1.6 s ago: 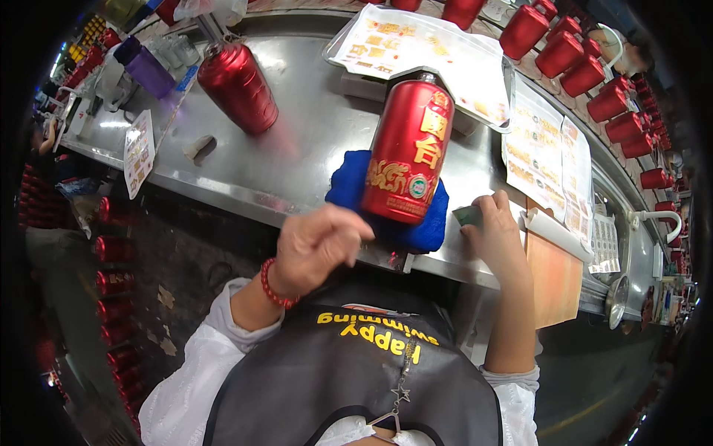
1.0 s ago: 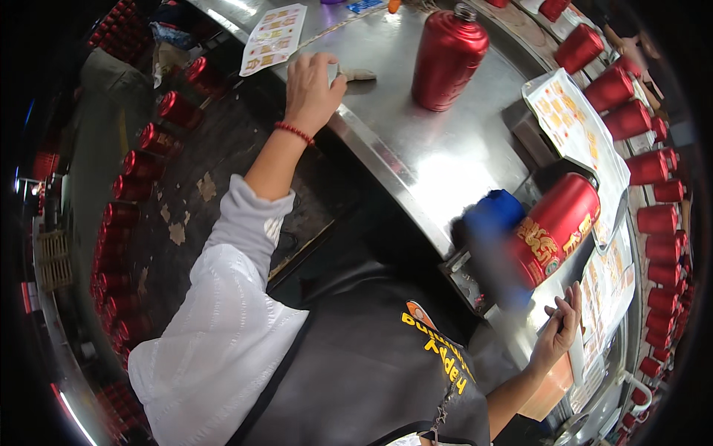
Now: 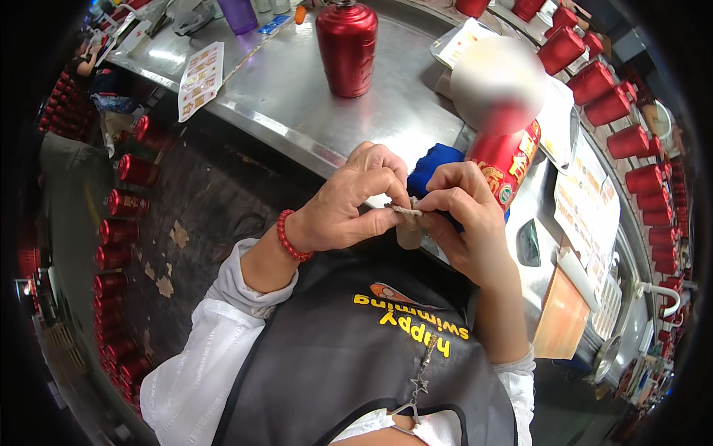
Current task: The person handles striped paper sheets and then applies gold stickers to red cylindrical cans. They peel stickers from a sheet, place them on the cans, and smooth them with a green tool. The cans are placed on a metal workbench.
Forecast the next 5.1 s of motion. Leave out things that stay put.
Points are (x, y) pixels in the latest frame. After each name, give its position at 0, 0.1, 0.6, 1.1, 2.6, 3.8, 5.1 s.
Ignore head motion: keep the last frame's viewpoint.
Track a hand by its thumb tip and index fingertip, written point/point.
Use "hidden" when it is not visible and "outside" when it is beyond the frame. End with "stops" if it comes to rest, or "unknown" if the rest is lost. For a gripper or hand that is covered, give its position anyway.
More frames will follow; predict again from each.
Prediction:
gray fabric finger sleeve: (408, 225) (408, 227) (423, 221) (432, 156) (422, 205) (425, 173) (407, 175)
left hand: (400, 221)/(402, 210) (403, 227)/(403, 216) (404, 192)/(415, 195) (362, 176)/(415, 131) (329, 142)/(445, 151) (319, 163)/(410, 134) (311, 135)/(417, 146)
right hand: (422, 218)/(422, 204) (427, 220)/(430, 209) (440, 213)/(447, 209) (435, 212)/(454, 206) (442, 211)/(421, 210) (442, 199)/(446, 204) (404, 226)/(410, 218)

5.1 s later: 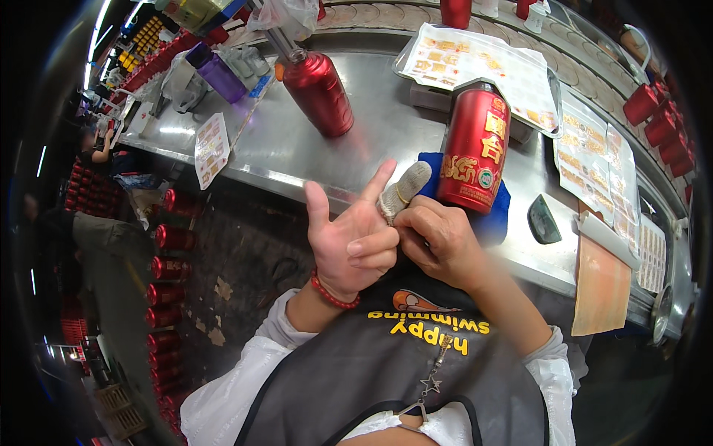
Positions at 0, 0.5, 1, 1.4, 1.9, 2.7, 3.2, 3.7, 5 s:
red bottle with gold dragon decoration: (476, 148) (476, 148) (476, 148) (481, 144) (490, 146) (481, 142) (477, 147) stops
dark green scraper: (544, 220) (544, 220) (544, 220) (539, 213) (558, 218) hidden hidden hidden hidden
gray fabric finger sleeve: (404, 190) (399, 246) (413, 272) (440, 175) (442, 159) (430, 154) (425, 153) (425, 152) hidden
left hand: (300, 177)/(395, 161) (295, 197)/(400, 163) (356, 240)/(449, 217) (448, 209)/(463, 176) (457, 209)/(477, 169) (469, 224)/(451, 148) (463, 221)/(443, 141) (461, 217)/(446, 140) (446, 211)/(423, 139)
right hand: (401, 235)/(401, 226) (412, 228)/(400, 221) (433, 241)/(434, 232) (535, 224)/(550, 201) (565, 217)/(566, 205) (535, 213)/(533, 188) (476, 228)/(509, 173) (484, 232)/(505, 186) (625, 189)/(619, 178)

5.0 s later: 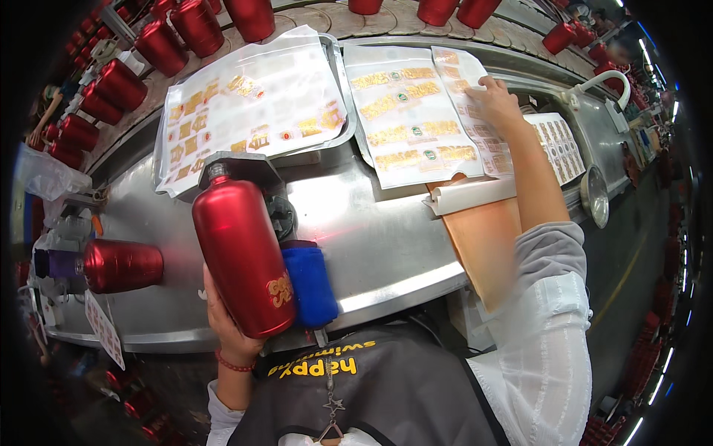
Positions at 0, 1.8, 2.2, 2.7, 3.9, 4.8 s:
red bottle with gold dragon decoration: (244, 254) (232, 267) (219, 284) (203, 290) (214, 272) (214, 276)
gray fabric finger sleeve: hidden (217, 275) (212, 273) (202, 265) hidden hidden
gold square-seal sticker: hidden (402, 101) (270, 242) (268, 239) (266, 236) (261, 232)
left hand: (274, 306)/(206, 262) (292, 301)/(216, 255) (294, 313)/(212, 256) (273, 322)/(206, 243) (236, 234)/(216, 186) (234, 249)/(213, 190)
right hand: (486, 104)/(473, 95) (409, 92)/(420, 87) (243, 233)/(247, 220) (235, 232)/(238, 214) (269, 269)/(247, 225) (271, 275)/(247, 231)

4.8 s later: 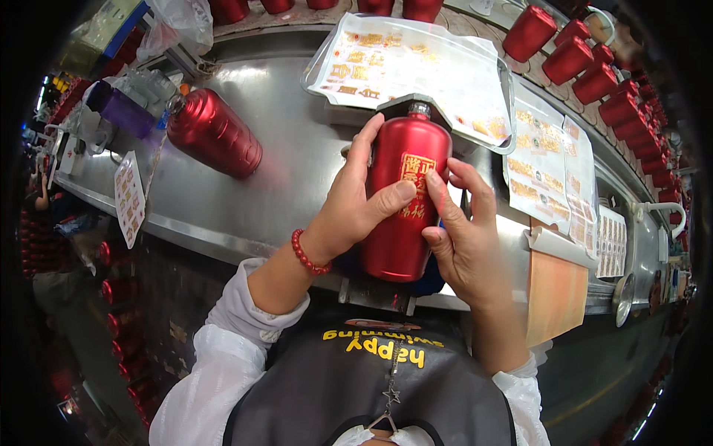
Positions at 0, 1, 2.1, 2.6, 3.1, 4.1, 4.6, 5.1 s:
dark green scraper: hidden hidden (461, 167) hidden hidden hidden (410, 169) (488, 201)
left hand: (413, 185)/(383, 122) (408, 167)/(386, 124) (404, 199)/(370, 117) (388, 156)/(382, 114) (402, 161)/(388, 116) (409, 175)/(386, 121) (399, 233)/(362, 131) (415, 262)/(441, 197)
right hand: (419, 227)/(426, 177) (420, 224)/(426, 177) (453, 164)/(461, 142) (452, 208)/(442, 166) (451, 209)/(428, 168) (455, 206)/(431, 164) (432, 200)/(429, 188) (480, 196)/(489, 188)

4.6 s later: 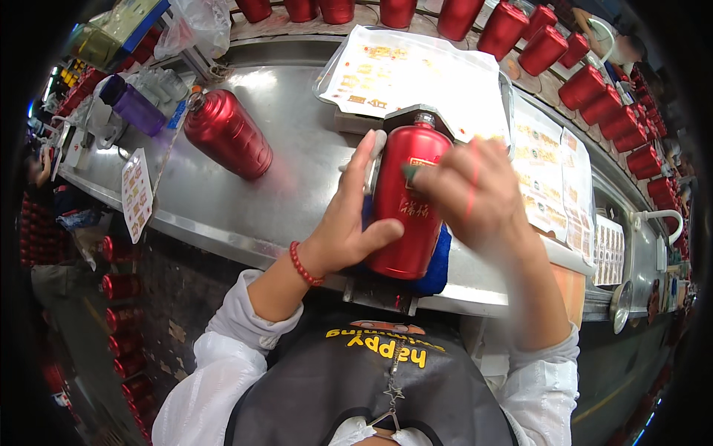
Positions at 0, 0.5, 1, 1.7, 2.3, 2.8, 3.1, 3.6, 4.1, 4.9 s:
red bottle with gold dragon decoration: (410, 201) (412, 199) (405, 198) (410, 200) (406, 229) (178, 156) (188, 152) (174, 158) stops
red embossed bottle: (228, 134) (228, 134) (228, 134) (228, 134) (228, 134) (228, 134) (223, 138) (224, 148) (377, 227) (408, 201)
dark green scraper: (414, 174) (486, 206) (400, 208) (429, 188) (498, 261) hidden hidden hidden hidden hidden
gray fabric finger sleeve: hidden (408, 187) (348, 212) hidden hidden hidden hidden hidden hidden (356, 196)
gold square-seal sticker: (417, 187) (417, 187) (417, 187) (417, 187) (405, 216) (178, 162) hidden hidden hidden (183, 155)
left hand: (403, 233)/(370, 139) (417, 260)/(443, 201) (387, 283)/(362, 196) (394, 154)/(405, 121) (393, 133)/(405, 143) (139, 132)/(137, 131) (150, 124)/(145, 123) (160, 145)/(143, 119) (366, 169)/(394, 171) (400, 278)/(372, 176)
right hand: (434, 203)/(432, 191) (479, 201)/(487, 193) (403, 190)/(406, 177) (439, 210)/(442, 193) (498, 260)/(502, 245) (340, 131)/(298, 115) (216, 111)/(219, 99) (207, 139)/(208, 119) (437, 138)/(414, 136) (485, 204)/(480, 181)

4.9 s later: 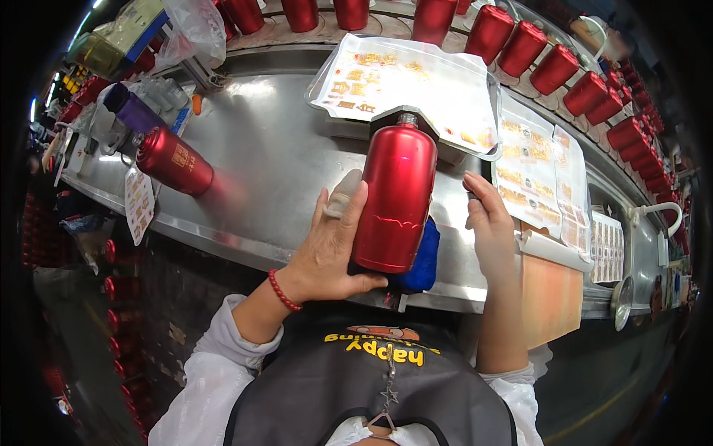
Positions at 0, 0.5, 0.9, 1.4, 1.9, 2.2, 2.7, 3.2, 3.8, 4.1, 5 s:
red embossed bottle: (394, 198) (395, 200) (397, 212) (395, 216) (395, 204) stops
gray fabric finger sleeve: (343, 194) (340, 203) (340, 207) (340, 210) (341, 199) (341, 197) hidden hidden hidden hidden hidden
gold two-character sticker: hidden hidden hidden hidden (475, 112) (437, 186) (405, 186) stops
left hand: (387, 273)/(357, 174) (387, 266)/(358, 186) (386, 268)/(357, 190) (384, 271)/(356, 194) (386, 267)/(357, 186) (387, 266)/(356, 182) (407, 206)/(360, 135) (374, 175)/(367, 139) (389, 185)/(369, 139) (397, 193)/(373, 140) (395, 191)/(370, 139)
right hand: (471, 200)/(466, 178) (484, 125)/(466, 105) (485, 94)/(468, 84) (488, 73)/(494, 73) (491, 92)/(503, 95) (458, 144)/(471, 152) (415, 146)/(429, 148) (411, 144)/(426, 144) stops

